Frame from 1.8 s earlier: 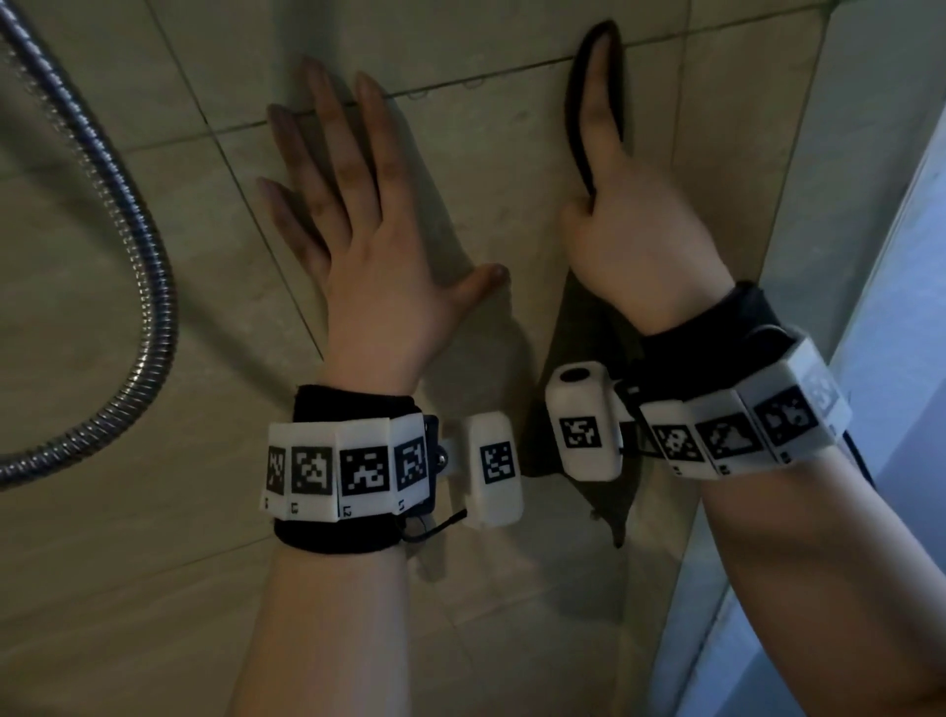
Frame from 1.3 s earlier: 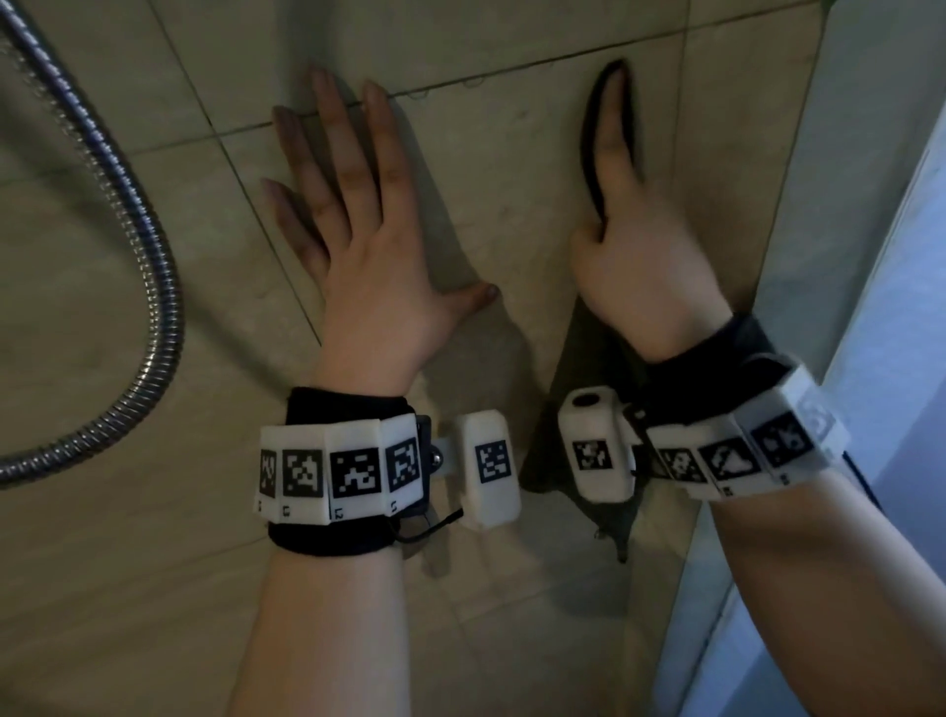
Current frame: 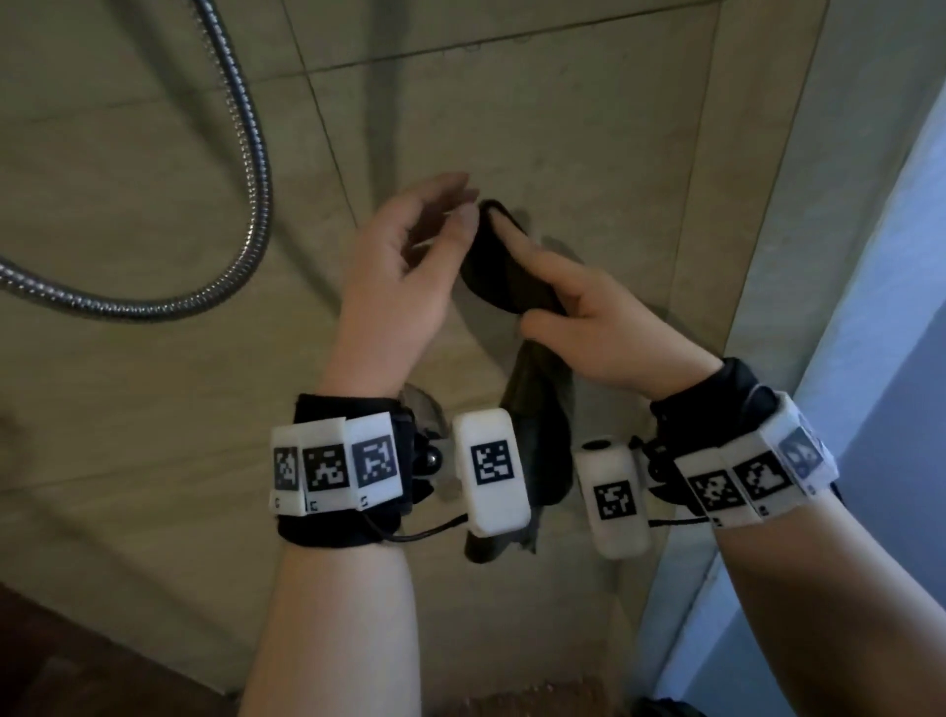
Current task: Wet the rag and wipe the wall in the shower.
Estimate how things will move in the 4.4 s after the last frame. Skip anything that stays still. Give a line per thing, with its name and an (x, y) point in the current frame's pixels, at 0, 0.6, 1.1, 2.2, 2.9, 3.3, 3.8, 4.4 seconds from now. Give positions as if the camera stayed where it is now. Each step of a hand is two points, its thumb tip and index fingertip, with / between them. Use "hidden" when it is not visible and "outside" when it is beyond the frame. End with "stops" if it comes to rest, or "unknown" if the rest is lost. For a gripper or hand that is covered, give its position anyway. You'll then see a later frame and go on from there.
dark green rag: (538, 377) (477, 422) (367, 437) outside outside (87, 369) (168, 352) (154, 331)
left hand: (462, 214)/(464, 181) (359, 301)/(363, 326) (308, 356)/(316, 368) outside outside outside outside outside
right hand: (516, 320)/(488, 211) (426, 305)/(373, 328) (366, 451)/(359, 430) unknown

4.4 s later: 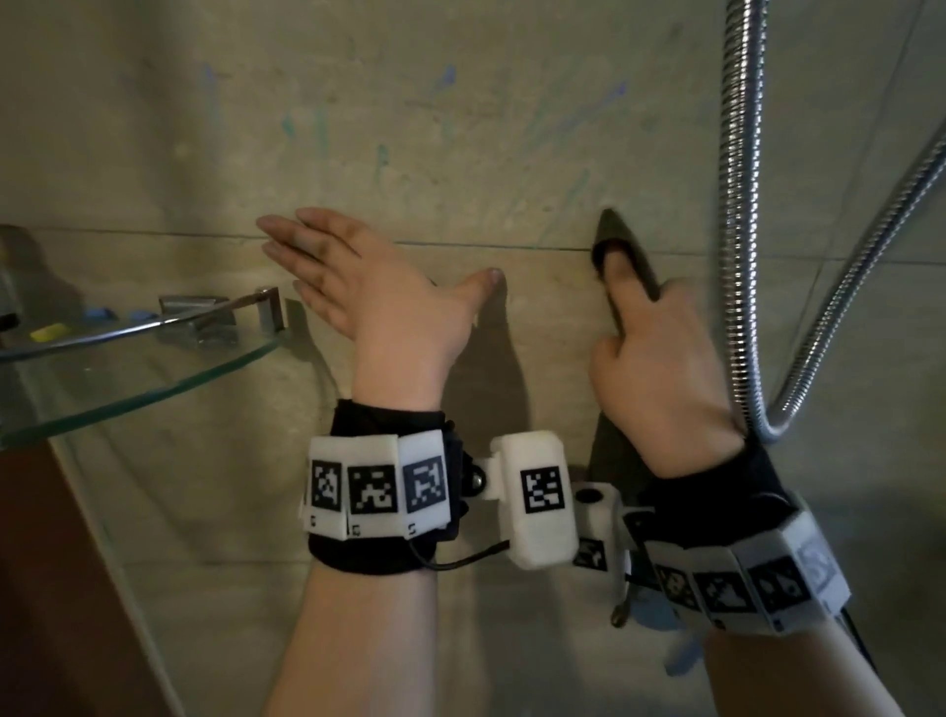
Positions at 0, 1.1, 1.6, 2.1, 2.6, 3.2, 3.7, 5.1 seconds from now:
dark green rag: (613, 441) (625, 435) (671, 418) (686, 414) (627, 438) (592, 428) (579, 412) (573, 424)
left hand: (497, 268)/(304, 218) (496, 268)/(303, 215) (496, 268)/(304, 216) (497, 267)/(303, 214) (494, 267)/(299, 214) (466, 277)/(275, 219) stops
right hand: (604, 329)/(603, 236) (599, 346)/(578, 249) (659, 329)/(659, 218) (672, 321)/(670, 208) (605, 349)/(596, 243) (567, 342)/(540, 240) (568, 319)/(556, 198) (550, 327)/(531, 229)

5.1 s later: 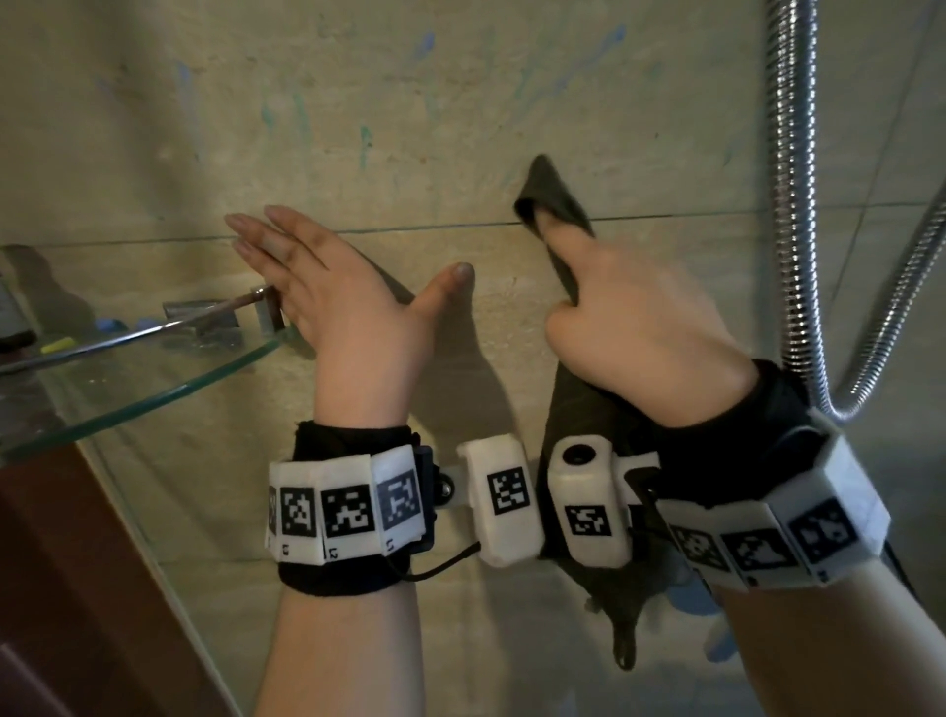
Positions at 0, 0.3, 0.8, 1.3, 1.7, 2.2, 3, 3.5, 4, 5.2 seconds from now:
dark green rag: (588, 407) (628, 375) (615, 403) (606, 439) (572, 467) (510, 553) (480, 511) (376, 454) (425, 406) (455, 409)
left hand: (467, 260)/(269, 213) (468, 261)/(270, 214) (467, 262)/(270, 213) (466, 261)/(268, 215) (403, 206)/(372, 178) (448, 290)/(501, 323) (434, 373)/(464, 386) (258, 263)/(324, 240) (377, 241)/(417, 256) (450, 274)/(494, 190)
right hand: (557, 305)/(531, 201) (618, 273)/(607, 147) (598, 301)/(589, 179) (575, 348)/(544, 246) (519, 317)/(511, 298) (481, 316)/(416, 319) (467, 314)/(453, 262) (525, 302)/(515, 250) (509, 318)/(485, 256) (520, 307)/(510, 241)

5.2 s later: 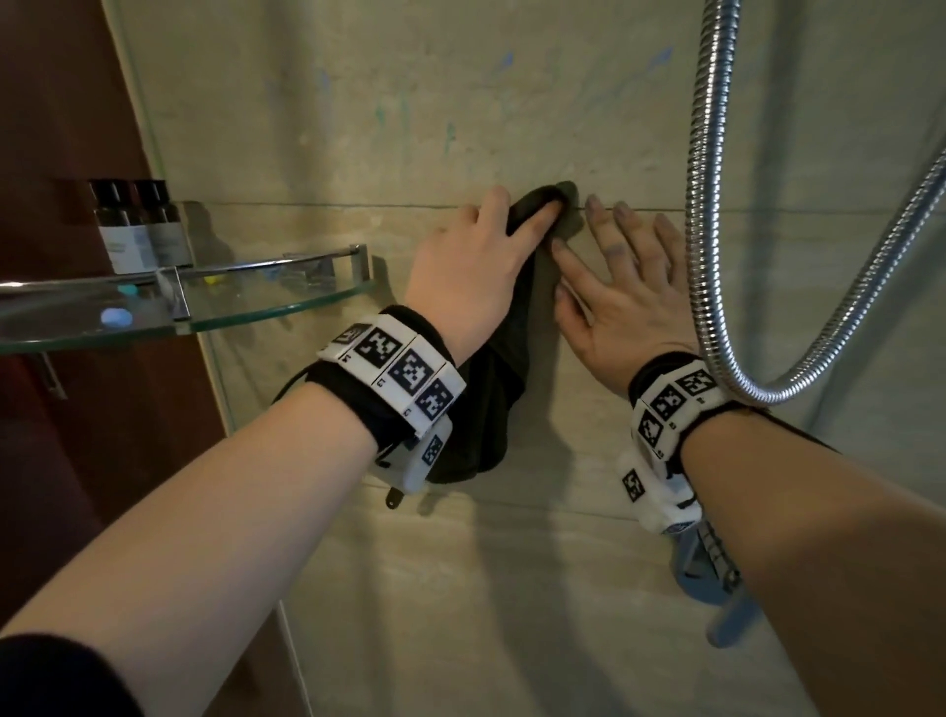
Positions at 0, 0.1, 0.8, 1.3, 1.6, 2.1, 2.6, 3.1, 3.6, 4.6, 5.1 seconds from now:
dark green rag: (495, 362) (484, 352) (515, 369) (471, 355) (524, 354) (514, 318) (505, 346) (463, 351) (487, 322) (454, 341) (419, 333)
left hand: (504, 247)/(549, 180) (467, 235)/(498, 165) (499, 258)/(518, 193) (453, 240)/(448, 168) (531, 233)/(578, 181) (485, 187)/(521, 125) (478, 228)/(509, 165) (429, 237)/(442, 173) (443, 199)/(447, 121) (392, 193)/(348, 127) (355, 168)/(326, 88)
right hand: (561, 282)/(559, 226) (562, 279)/(556, 220) (566, 280)/(561, 223) (561, 282)/(556, 221) (567, 300)/(578, 247) (560, 300)/(570, 234) stops

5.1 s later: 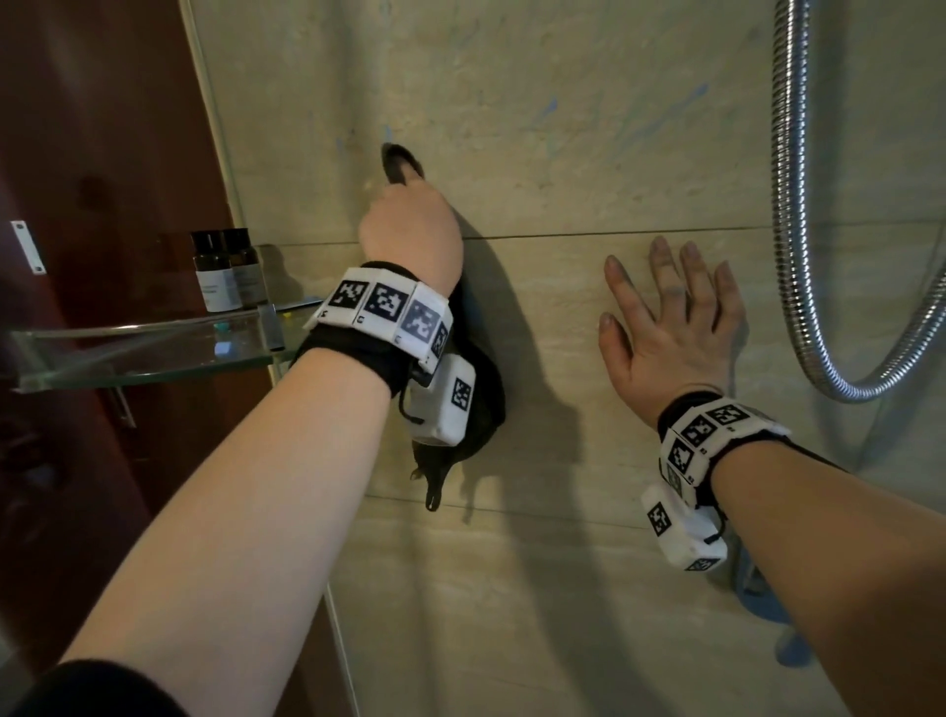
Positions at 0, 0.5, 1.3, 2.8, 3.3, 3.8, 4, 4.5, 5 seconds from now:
dark green rag: (473, 355) (507, 331) (481, 358) (390, 296) (392, 302) (391, 292) (389, 300) (381, 294) (369, 249)
left hand: (414, 208)/(389, 141) (474, 198)/(474, 124) (442, 218)/(447, 154) (345, 139)/(392, 119) (325, 158)/(391, 161) (333, 145)/(400, 126) (333, 155)/(398, 136) (317, 144)/(389, 132) (288, 99)/(323, 30)
right hand: (604, 315)/(619, 250) (603, 316)/(617, 253) (578, 325)/(561, 272) (484, 269)/(470, 217) (482, 269)/(471, 215) (481, 270)/(472, 216) (482, 270)/(472, 216) (481, 273)/(472, 221) (482, 269)/(477, 227)

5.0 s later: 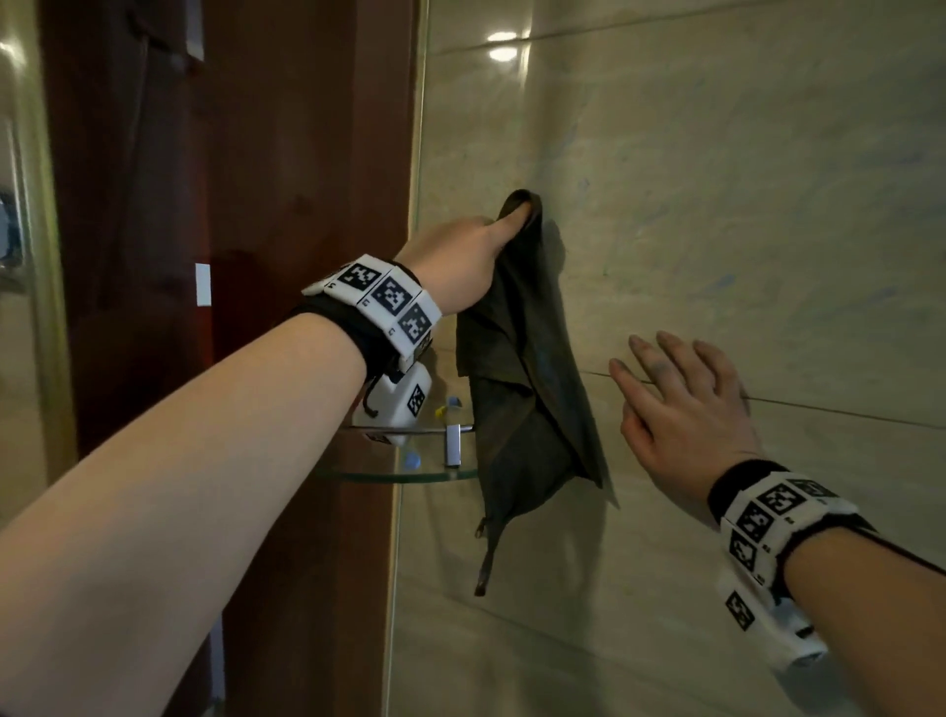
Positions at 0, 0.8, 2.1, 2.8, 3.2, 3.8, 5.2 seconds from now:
dark green rag: (525, 370) (460, 264) (447, 254) (501, 238) (518, 246) (517, 259) hidden
left hand: (489, 245)/(528, 196) (436, 145)/(439, 88) (457, 115)/(466, 54) (481, 110)/(478, 62) (494, 120)/(520, 58) (506, 135)/(533, 78) unknown
right hand: (628, 406)/(624, 363) (592, 227)/(635, 148) (594, 101)/(682, 9) stops

